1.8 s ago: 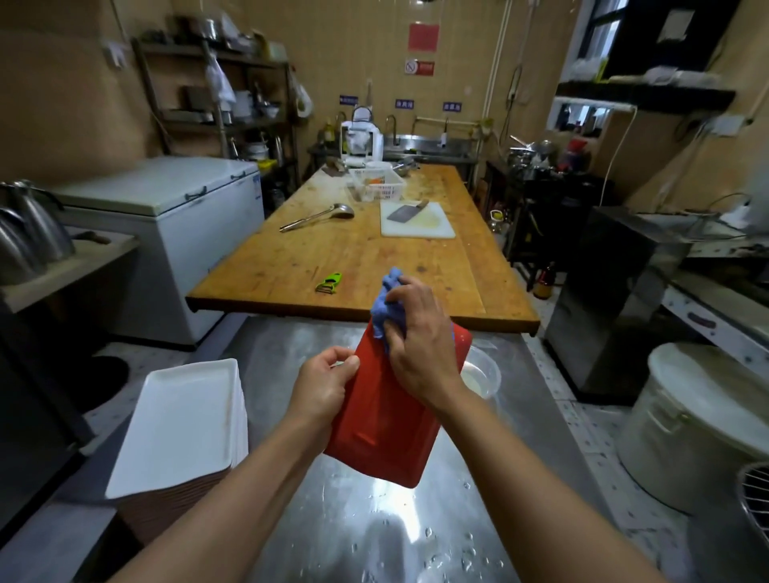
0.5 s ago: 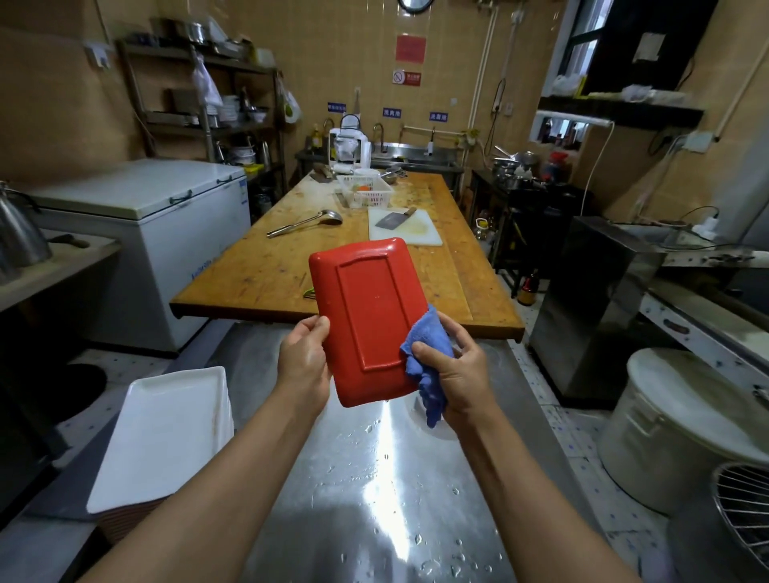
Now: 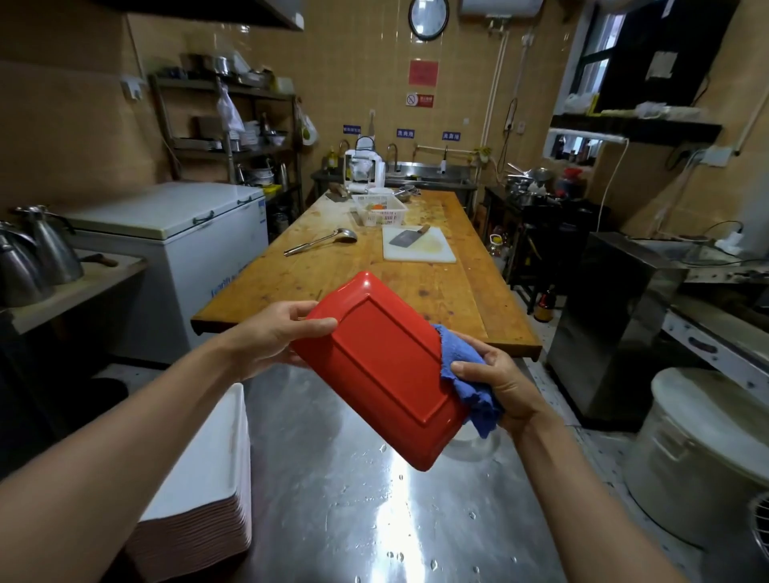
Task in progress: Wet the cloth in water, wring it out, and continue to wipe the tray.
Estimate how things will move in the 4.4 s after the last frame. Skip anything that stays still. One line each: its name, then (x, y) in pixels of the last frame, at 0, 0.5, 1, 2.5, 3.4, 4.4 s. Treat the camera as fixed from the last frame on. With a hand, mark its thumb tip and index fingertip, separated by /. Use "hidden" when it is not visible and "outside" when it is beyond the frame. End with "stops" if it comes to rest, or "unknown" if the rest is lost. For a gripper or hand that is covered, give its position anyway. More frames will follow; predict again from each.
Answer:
red and white rectangular tray: (382, 367) (375, 352) (378, 332) (321, 371) (302, 415) (291, 408)
blue cloth: (466, 376) (439, 338) (405, 351) (416, 424) (353, 386) (402, 474)
left hand: (345, 329)/(348, 319) (333, 330)/(337, 317) (347, 325)/(344, 310) (259, 361)/(269, 355) (244, 403)/(252, 393) (230, 404)/(242, 399)
right hand: (448, 373)/(430, 335) (434, 339)/(431, 305) (381, 387)/(385, 334) (417, 407)/(417, 411) (368, 401)/(352, 382) (414, 474)/(402, 453)

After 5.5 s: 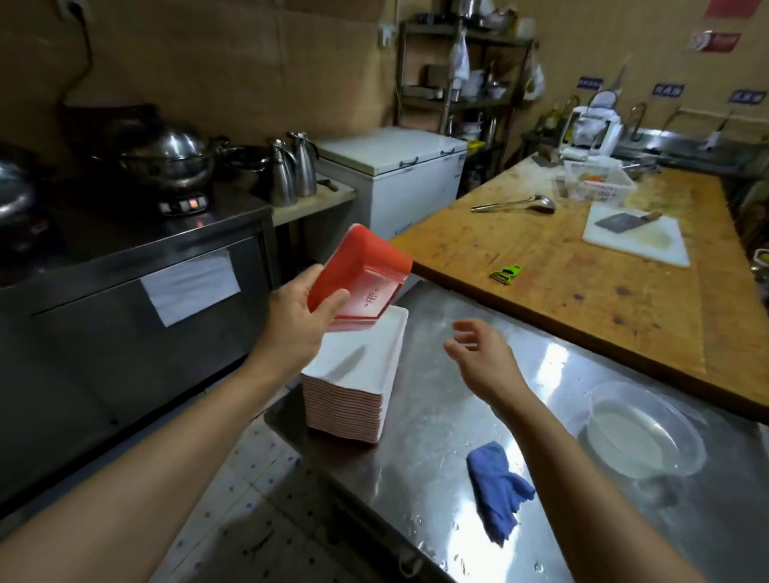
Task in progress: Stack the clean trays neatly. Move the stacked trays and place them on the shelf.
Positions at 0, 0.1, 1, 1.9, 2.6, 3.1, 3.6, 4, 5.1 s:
red and white rectangular tray: (361, 279) (349, 285) (350, 336) (357, 336) (354, 335) (350, 332) (344, 337) (348, 340) (294, 249)
stack of red and white trays: (353, 370) (353, 370) (353, 370) (349, 350) (344, 352) (339, 346) (332, 351) (336, 351) (281, 264)
left hand: (345, 285)/(347, 276) (345, 299)/(336, 296) (322, 366)/(321, 369) (323, 328)/(324, 337) (331, 341)/(347, 350) (319, 340)/(335, 346) (315, 351)/(327, 355) (320, 335)/(330, 350) (265, 257)/(281, 256)
right hand: (446, 337)/(452, 321) (430, 328)/(433, 318) (390, 358)/(397, 349) (388, 347)/(389, 375) (361, 365)/(366, 375) (361, 372)/(357, 377) (350, 373)/(351, 379) (360, 353)/(374, 349) (320, 258)/(320, 244)

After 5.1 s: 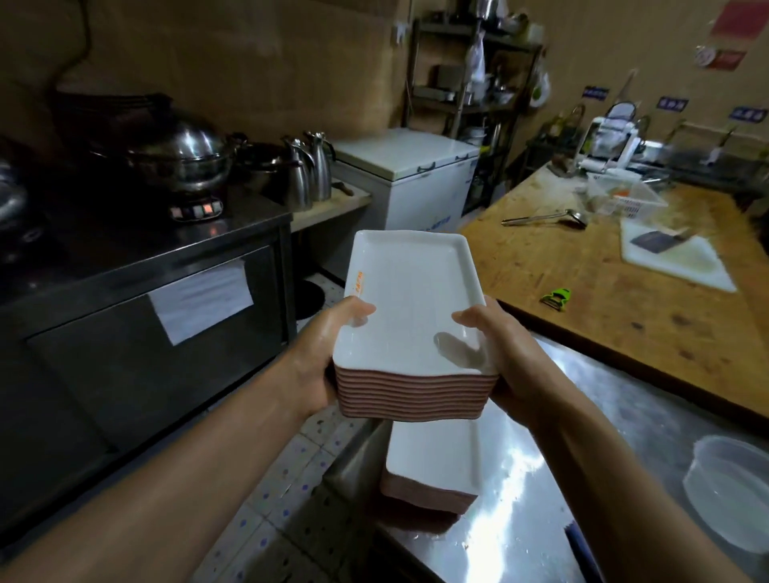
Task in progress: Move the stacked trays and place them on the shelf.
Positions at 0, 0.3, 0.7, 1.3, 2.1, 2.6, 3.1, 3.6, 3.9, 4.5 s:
red and white rectangular tray: (413, 301) (330, 265) (202, 196) (267, 159) (372, 115) (432, 115) (461, 109) (486, 101) (505, 100) (520, 97)
stack of red and white trays: (413, 327) (333, 294) (203, 222) (266, 170) (370, 122) (430, 119) (459, 113) (484, 104) (504, 103) (519, 100)
left hand: (379, 312)/(399, 310) (288, 270)/(310, 273) (154, 204)/(185, 198) (242, 164)/(251, 138) (359, 121)/(366, 106) (419, 116)/(425, 105) (451, 110)/(455, 102) (477, 101)/(480, 94) (498, 103)/(498, 94) (514, 98)/(514, 91)
right hand: (450, 314)/(440, 292) (370, 283)/(363, 256) (240, 222)/(241, 191) (291, 171)/(294, 139) (383, 122)/(389, 101) (442, 124)/(448, 107) (468, 115)/(475, 101) (490, 104)/(500, 94) (508, 103)/(516, 96) (523, 100)/(529, 93)

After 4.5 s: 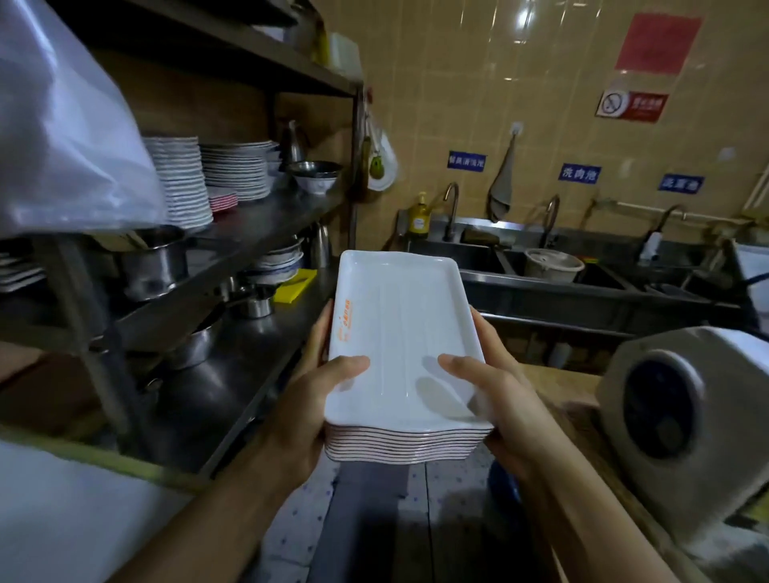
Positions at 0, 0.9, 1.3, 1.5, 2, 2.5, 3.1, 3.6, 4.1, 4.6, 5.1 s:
red and white rectangular tray: (402, 337) (371, 198) (332, 184) (314, 174) (264, 166) (245, 164) (242, 165) (241, 164) (245, 159) (240, 158) (225, 158)
stack of red and white trays: (402, 357) (373, 204) (337, 188) (320, 177) (283, 164) (268, 161) (263, 163) (262, 164) (267, 160) (263, 159) (249, 160)
left hand: (369, 364)/(355, 295) (366, 206)/(350, 186) (328, 190)/(316, 175) (310, 181)/(296, 167) (264, 175)/(249, 161) (255, 168)/(231, 159) (246, 174)/(226, 165) (245, 173)/(224, 168) (257, 154)/(219, 162) (254, 182)/(242, 161) (237, 188)/(227, 165)
right hand: (435, 360)/(449, 298) (384, 204)/(386, 182) (344, 188)/(341, 171) (325, 178)/(320, 162) (277, 168)/(265, 156) (253, 165)/(240, 158) (250, 155)/(242, 162) (267, 206)/(253, 167) (258, 192)/(252, 162) (254, 189)/(249, 160) (244, 187)/(237, 161)

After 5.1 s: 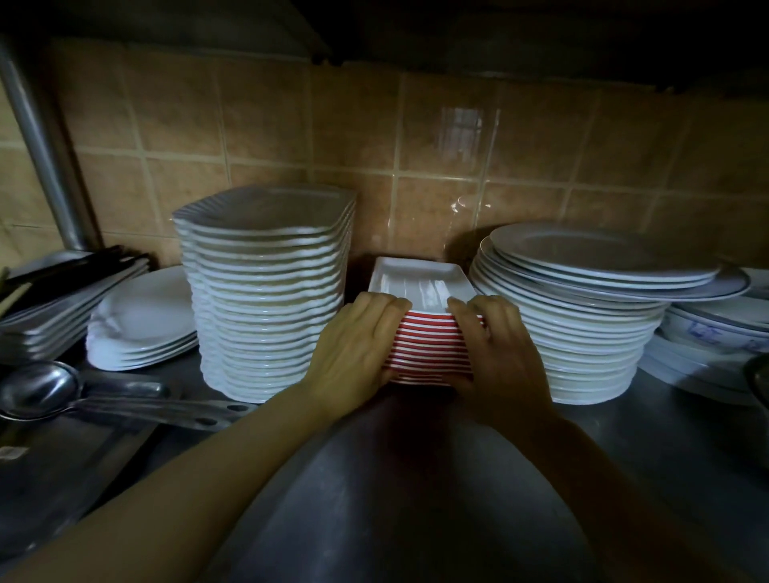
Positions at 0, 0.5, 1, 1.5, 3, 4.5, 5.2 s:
stack of red and white trays: (427, 321) (425, 311) (419, 305) (417, 308) (352, 436) hidden hidden
left hand: (406, 362)/(403, 303) (404, 374)/(409, 303) (397, 361)/(404, 302) (374, 358)/(389, 305) outside unknown
right hand: (435, 366)/(457, 301) (446, 371)/(454, 313) (435, 367)/(440, 311) (456, 352)/(455, 304) outside unknown

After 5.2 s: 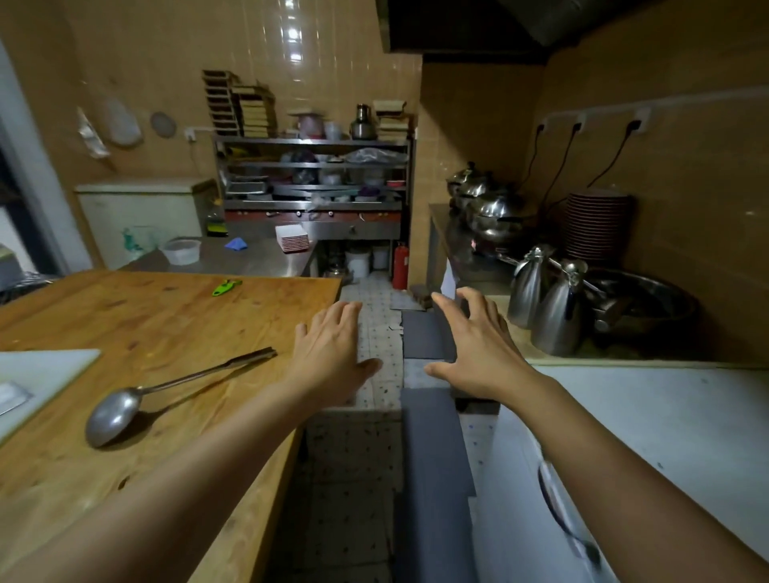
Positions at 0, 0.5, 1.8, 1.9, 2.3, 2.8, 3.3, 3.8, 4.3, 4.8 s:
left hand: (384, 355)/(362, 291) (381, 256)/(365, 222) (370, 196)/(359, 183) (364, 195)/(354, 183) (342, 188)/(332, 177) (319, 187)/(306, 178) (287, 193)/(272, 184) (264, 200)/(248, 195) (278, 212)/(273, 209) (298, 221)/(304, 221)
right hand: (420, 362)/(436, 286) (403, 260)/(408, 219) (380, 199)/(380, 181) (374, 198)/(374, 180) (351, 190)/(351, 175) (327, 187)/(321, 173) (293, 193)/(281, 181) (264, 200)/(247, 189) (274, 213)/(259, 209) (283, 223)/(273, 225)

